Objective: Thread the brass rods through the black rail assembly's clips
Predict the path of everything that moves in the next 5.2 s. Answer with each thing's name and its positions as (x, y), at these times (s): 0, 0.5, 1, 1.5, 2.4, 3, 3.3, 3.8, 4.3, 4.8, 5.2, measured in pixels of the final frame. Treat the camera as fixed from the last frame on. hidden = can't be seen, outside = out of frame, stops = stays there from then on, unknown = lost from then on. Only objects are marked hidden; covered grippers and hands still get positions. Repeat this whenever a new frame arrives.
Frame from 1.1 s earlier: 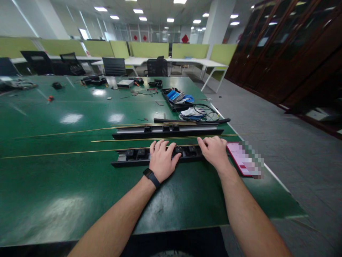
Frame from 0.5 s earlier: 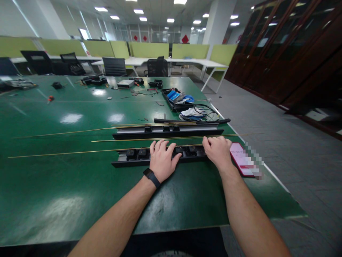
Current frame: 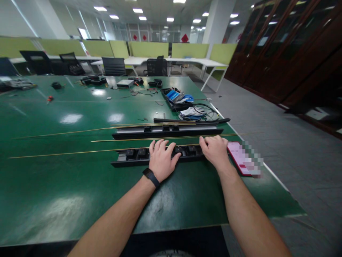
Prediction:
long thin brass rod: (122, 149) (122, 149) (122, 150) (125, 149) (129, 149) (130, 149) (130, 149) (130, 149) (131, 148) stops

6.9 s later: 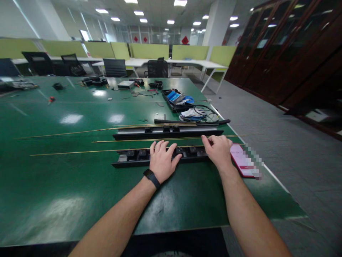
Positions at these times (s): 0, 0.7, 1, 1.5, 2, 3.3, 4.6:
long thin brass rod: (138, 149) (140, 149) (142, 149) (143, 148) stops

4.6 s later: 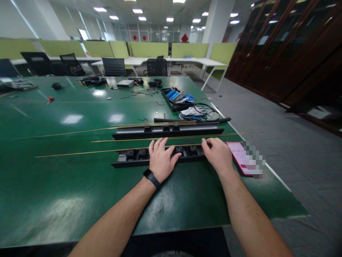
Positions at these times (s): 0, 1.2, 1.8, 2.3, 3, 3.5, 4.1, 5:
long thin brass rod: (144, 148) (143, 148) (146, 148) (148, 148) (150, 148) stops

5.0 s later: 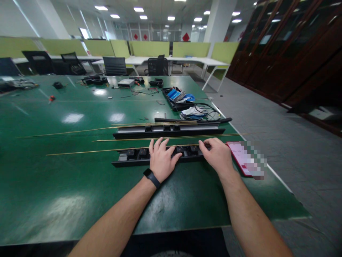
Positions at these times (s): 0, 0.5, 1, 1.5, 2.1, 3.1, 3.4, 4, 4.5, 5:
long thin brass rod: (152, 148) (151, 147) (150, 147) (154, 147) (154, 147) (154, 147) (154, 147) (156, 147) (158, 147) (159, 147)

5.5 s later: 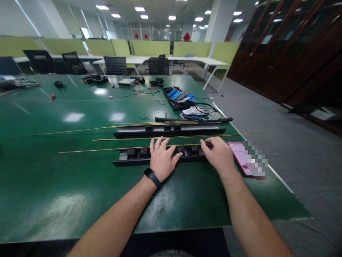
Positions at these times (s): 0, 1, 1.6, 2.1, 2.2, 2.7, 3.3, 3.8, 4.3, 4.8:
long thin brass rod: (162, 146) (164, 146) (167, 146) (167, 146) (169, 146) (170, 146) (172, 146) (175, 146) stops

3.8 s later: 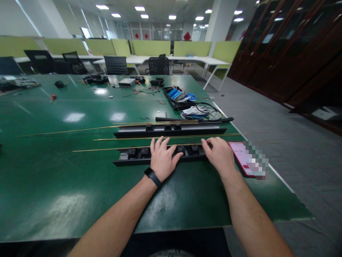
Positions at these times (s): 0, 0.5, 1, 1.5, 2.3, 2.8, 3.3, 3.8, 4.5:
long thin brass rod: (175, 146) (175, 145) (177, 145) (180, 145) (183, 145) (185, 144) (186, 144) (188, 144) (191, 145)

